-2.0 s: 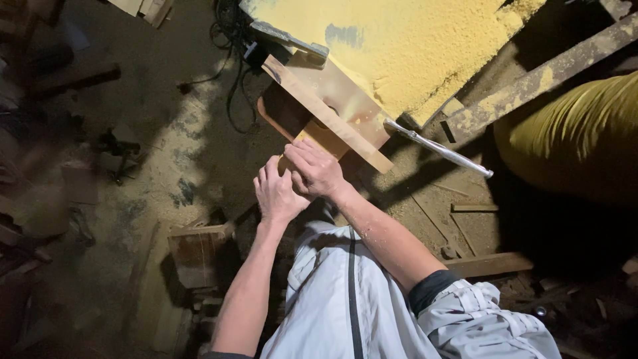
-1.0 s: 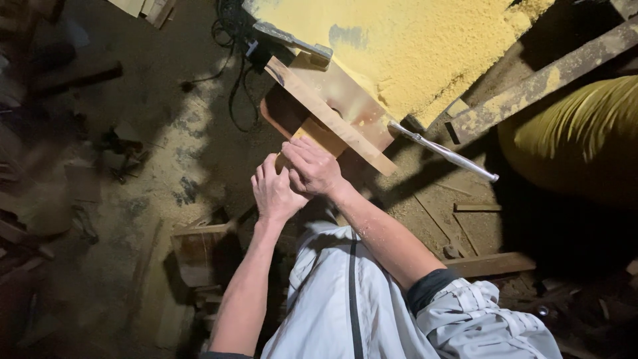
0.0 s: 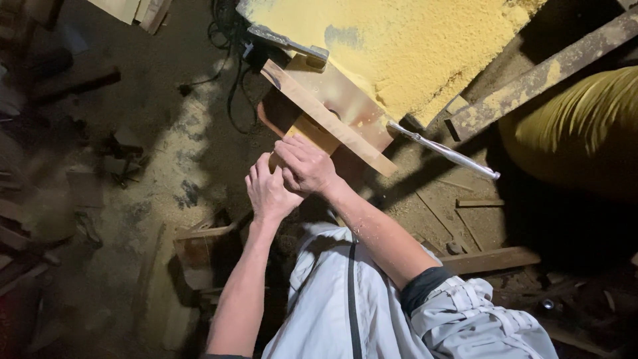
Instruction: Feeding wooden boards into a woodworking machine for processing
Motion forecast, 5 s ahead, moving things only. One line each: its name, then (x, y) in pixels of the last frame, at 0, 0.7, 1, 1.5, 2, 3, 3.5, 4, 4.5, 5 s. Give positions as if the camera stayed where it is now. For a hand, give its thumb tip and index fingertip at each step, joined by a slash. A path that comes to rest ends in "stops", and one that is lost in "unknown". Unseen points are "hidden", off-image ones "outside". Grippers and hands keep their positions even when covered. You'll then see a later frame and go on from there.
pale wooden board with grooved ends: (301, 144) (298, 140) (296, 140) (294, 139) (292, 137) (288, 134) (285, 132) (237, 166) (260, 310) (290, 308)
left hand: (300, 187)/(283, 163) (293, 182)/(280, 165) (293, 181)/(279, 163) (288, 178)/(275, 162) (286, 175)/(274, 162) (286, 177)/(270, 160) (284, 175)/(267, 156) (244, 205)/(230, 180) (283, 328)/(248, 287) (307, 322)/(258, 298)
right hand: (282, 169)/(273, 148) (277, 165)/(270, 144) (276, 164)/(268, 142) (274, 162)/(266, 141) (273, 159)/(265, 140) (268, 157)/(260, 136) (265, 154)/(258, 133) (233, 214)/(230, 203) (277, 355)/(289, 330) (308, 335)/(297, 310)

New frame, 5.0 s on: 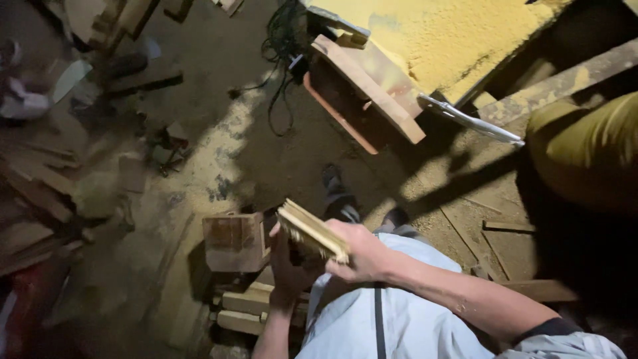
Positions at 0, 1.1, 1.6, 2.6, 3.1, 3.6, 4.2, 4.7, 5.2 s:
pale wooden board with grooved ends: (311, 237) (357, 145) (361, 139) (354, 130) (352, 129) (349, 126) (348, 124) (345, 122) (344, 119)
left hand: (323, 261)/(281, 228) (357, 184)/(338, 142) (345, 174)/(340, 152) (337, 163)/(331, 143) (338, 162)/(329, 145) (336, 158)/(328, 142) (333, 157)/(325, 141) (333, 156)/(324, 139) (331, 154)/(321, 138)
right hand: (325, 258)/(317, 235) (353, 157)/(346, 143) (342, 150)/(333, 134) (334, 146)/(325, 128) (335, 147)/(324, 128) (333, 147)/(323, 128) (332, 144)/(321, 128) (330, 142)/(320, 126) (325, 135)/(317, 123)

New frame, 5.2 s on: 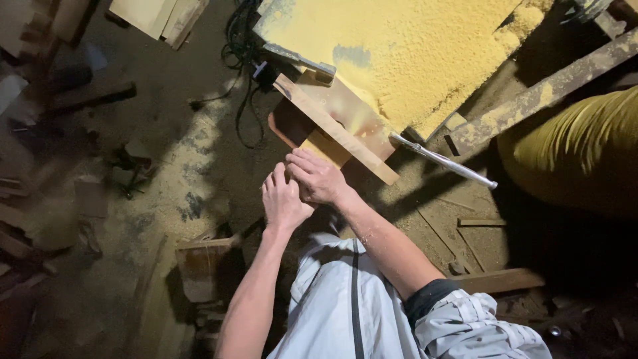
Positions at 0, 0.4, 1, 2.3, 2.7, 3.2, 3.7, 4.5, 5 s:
pale wooden board with grooved ends: (316, 160) (313, 158) (310, 155) (303, 149) (302, 147) (301, 146) (299, 146) stops
left hand: (305, 196)/(294, 180) (304, 195)/(291, 179) (305, 194)/(288, 176) (296, 186)/(282, 170) (293, 187)/(281, 169) (292, 187)/(280, 167) (291, 186)/(279, 165) (287, 184)/(277, 167) (288, 182)/(276, 162)
right hand: (298, 180)/(288, 168) (295, 178)/(285, 166) (289, 174)/(281, 163) (285, 171)/(275, 157) (283, 169)/(275, 157) (282, 167)/(274, 155) (283, 167)/(274, 153) (278, 164)/(270, 151) (275, 162)/(269, 150)

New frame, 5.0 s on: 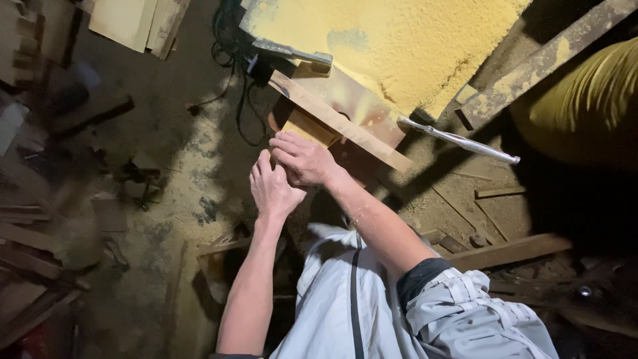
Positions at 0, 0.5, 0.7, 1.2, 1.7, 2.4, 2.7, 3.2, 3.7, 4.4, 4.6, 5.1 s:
pale wooden board with grooved ends: (300, 140) (235, 170) (254, 249) (333, 349) (362, 344) (352, 247) (354, 197) (350, 175) (328, 161) (301, 142) (278, 131) (179, 208)
left hand: (296, 182)/(281, 163) (253, 202)/(239, 184) (254, 276)/(253, 251) outside/(309, 307) (362, 356)/(338, 307) (347, 281)/(336, 245) (349, 224)/(339, 196) (345, 211)/(333, 205) (328, 200)/(314, 188) (300, 183)/(287, 174) (281, 176)/(265, 161) (211, 241)/(162, 207)
right hand: (281, 164)/(273, 153) (241, 217)/(231, 203) (277, 289)/(275, 284) outside outside/(381, 356) (383, 282)/(388, 275) (349, 235)/(339, 223) (334, 196)/(321, 174) (313, 185)/(301, 164) (284, 165)/(273, 146) (259, 156)/(250, 138) (186, 208)/(205, 213)

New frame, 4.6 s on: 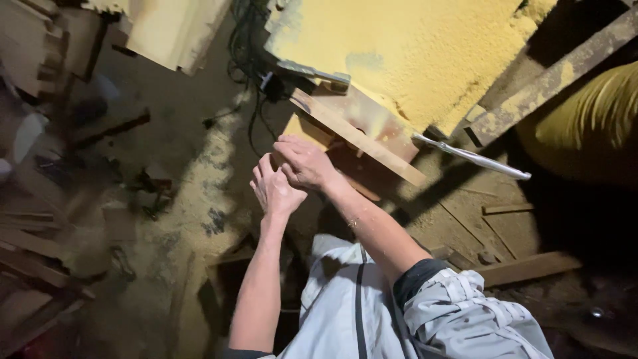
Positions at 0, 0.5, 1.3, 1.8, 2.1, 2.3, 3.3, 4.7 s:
pale wooden board with grooved ends: (299, 142) (195, 216) (66, 233) (15, 169) (27, 134) (33, 69) outside outside
plain pale wooden board: (162, 27) (162, 27) (162, 27) (162, 27) (162, 27) (162, 27) (181, 4) (155, 156)
left hand: (300, 186)/(284, 171) (234, 245)/(190, 211) (149, 250)/(87, 238) (96, 190)/(81, 177) (96, 162)/(48, 150) (87, 126)/(54, 96) outside (160, 202)/(97, 153)
right hand: (281, 165)/(273, 148) (216, 212)/(233, 216) (99, 206)/(123, 217) (54, 219)/(74, 219) (105, 187)/(114, 179) (42, 114)/(57, 86) (148, 2)/outside (149, 122)/(161, 124)

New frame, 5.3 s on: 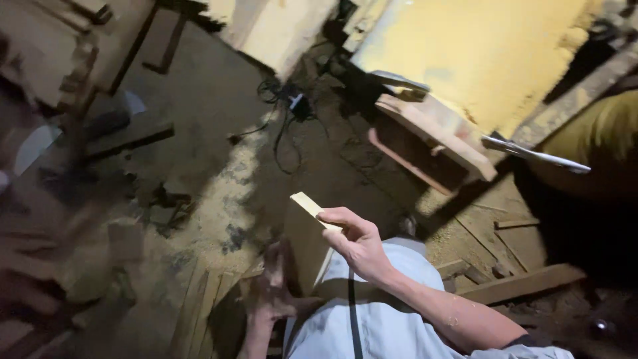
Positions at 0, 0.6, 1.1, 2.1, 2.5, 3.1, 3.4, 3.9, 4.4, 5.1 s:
plain pale wooden board: (311, 239) (440, 221) (443, 187) (423, 177) (421, 175) (421, 174) (419, 173) (415, 172) (413, 170) (409, 168)
left hand: (321, 298)/(283, 238) (435, 258)/(429, 219) (447, 231)/(424, 218) (426, 220)/(404, 206) (424, 219)/(402, 203) (426, 215)/(402, 201) (424, 215)/(400, 196) (420, 214)/(398, 197) (420, 212)/(395, 198) (415, 210)/(391, 193)
right hand: (326, 231)/(321, 219) (469, 247)/(463, 237) (431, 202)/(424, 192) (414, 193)/(408, 181) (413, 190)/(406, 179) (411, 189)/(405, 178) (409, 190)/(402, 177) (407, 188)/(401, 175) (404, 185)/(398, 173) (401, 183)/(395, 170)

